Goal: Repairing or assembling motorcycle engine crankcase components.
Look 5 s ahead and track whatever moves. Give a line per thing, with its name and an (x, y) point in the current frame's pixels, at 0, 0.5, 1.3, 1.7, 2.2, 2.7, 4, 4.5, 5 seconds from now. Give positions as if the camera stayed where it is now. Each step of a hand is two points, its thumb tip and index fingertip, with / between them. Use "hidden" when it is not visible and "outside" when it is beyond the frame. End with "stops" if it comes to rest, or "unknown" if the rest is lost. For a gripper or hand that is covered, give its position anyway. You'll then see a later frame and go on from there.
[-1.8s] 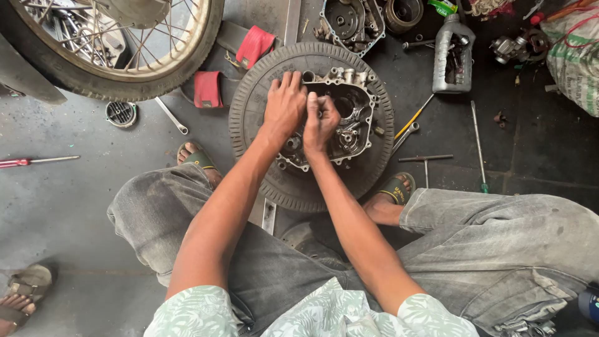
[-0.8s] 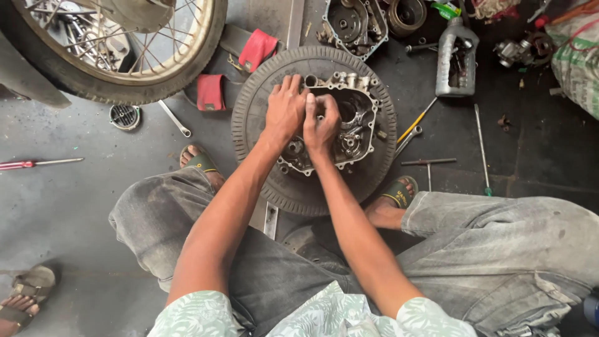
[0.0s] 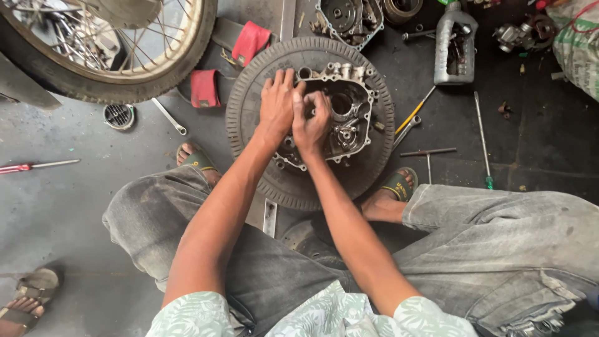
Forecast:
right hand: (295, 90)/(305, 108) (290, 93)/(303, 110) (288, 102)/(305, 111) (291, 100)/(305, 113) (303, 87)/(309, 106) (298, 95)/(305, 108) (297, 97)/(304, 111) (301, 89)/(308, 110) (305, 91)/(306, 98)

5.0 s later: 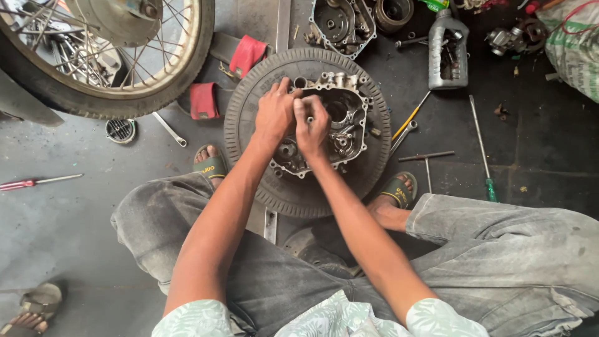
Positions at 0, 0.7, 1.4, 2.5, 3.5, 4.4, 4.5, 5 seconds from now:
left hand: (298, 105)/(298, 98) (297, 104)/(299, 99) (293, 110)/(302, 96) (306, 111)/(300, 110) (300, 117)/(301, 106) (298, 110)/(299, 101) stops
right hand: (298, 100)/(299, 107) (297, 99)/(301, 114) (310, 131)/(325, 127) (324, 139)/(334, 125) (328, 138)/(332, 119) (326, 137)/(330, 120) (324, 135)/(329, 120) (320, 134)/(334, 118)

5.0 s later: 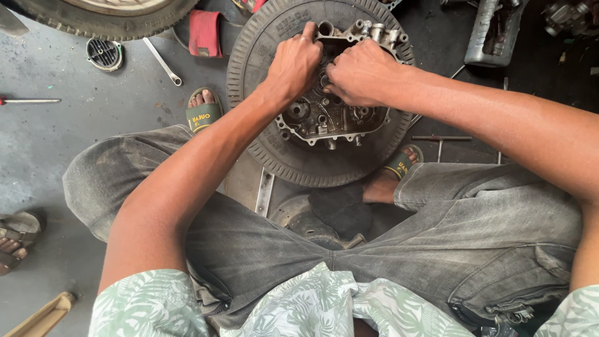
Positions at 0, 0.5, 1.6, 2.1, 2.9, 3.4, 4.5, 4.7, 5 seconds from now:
right hand: (331, 92)/(349, 76) (331, 94)/(351, 78) (333, 95)/(344, 78) (315, 82)/(320, 74) (323, 49)/(316, 66) (318, 51)/(316, 77) (362, 52)/(352, 65) (341, 54)/(333, 66) (318, 48)/(313, 75)

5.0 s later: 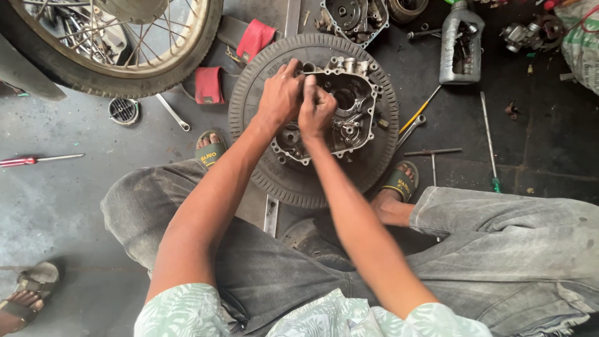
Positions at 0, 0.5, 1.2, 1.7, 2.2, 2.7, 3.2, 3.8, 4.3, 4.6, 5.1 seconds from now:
left hand: (303, 90)/(302, 83) (301, 102)/(307, 82) (307, 101)/(310, 83) (304, 102)/(310, 79) (306, 102)/(310, 83) (309, 99)/(311, 81) (308, 102)/(310, 82) (303, 104)/(311, 81) (304, 102)/(311, 82) stops
right hand: (311, 78)/(308, 102) (316, 98)/(342, 102) (332, 115)/(333, 111) (328, 117)/(325, 110) (334, 114)/(323, 108) (333, 117)/(323, 109) (340, 117)/(337, 106) (323, 122)/(337, 112) (321, 121)/(337, 111) (326, 128)/(335, 106) (323, 125)/(340, 109)

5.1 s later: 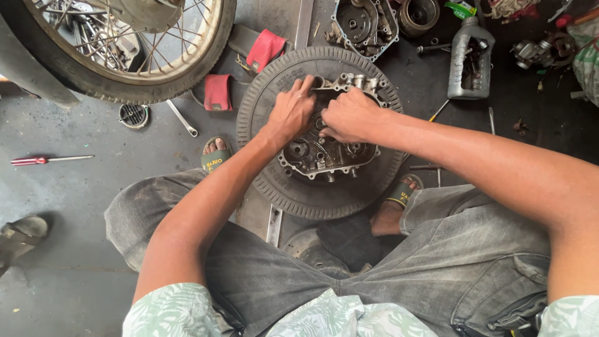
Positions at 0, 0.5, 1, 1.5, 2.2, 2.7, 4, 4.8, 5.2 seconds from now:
right hand: (325, 137)/(343, 121) (321, 132)/(343, 124) (325, 133)/(342, 121) (339, 130)/(331, 121) (327, 136)/(335, 125) (336, 134)/(329, 125) (329, 132)/(336, 119) (338, 126)/(339, 122) (341, 124)/(340, 117)

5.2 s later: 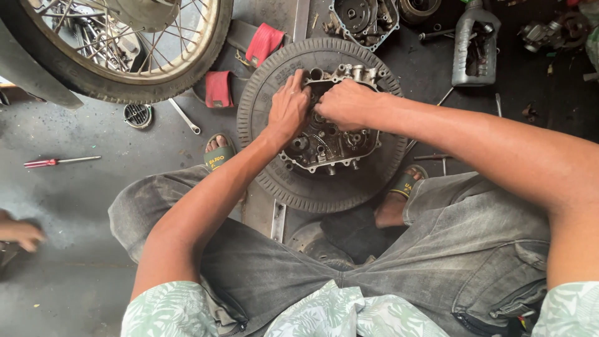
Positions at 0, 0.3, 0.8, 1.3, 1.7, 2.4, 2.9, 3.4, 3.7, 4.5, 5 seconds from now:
right hand: (336, 119)/(335, 112) (325, 129)/(343, 114) (324, 124)/(341, 112) (323, 125)/(341, 114) (324, 124)/(338, 117) (311, 119)/(311, 110) (306, 95)/(311, 112) (310, 92)/(313, 108) (303, 90)/(309, 112) (304, 92)/(314, 111) (313, 89)/(313, 108)

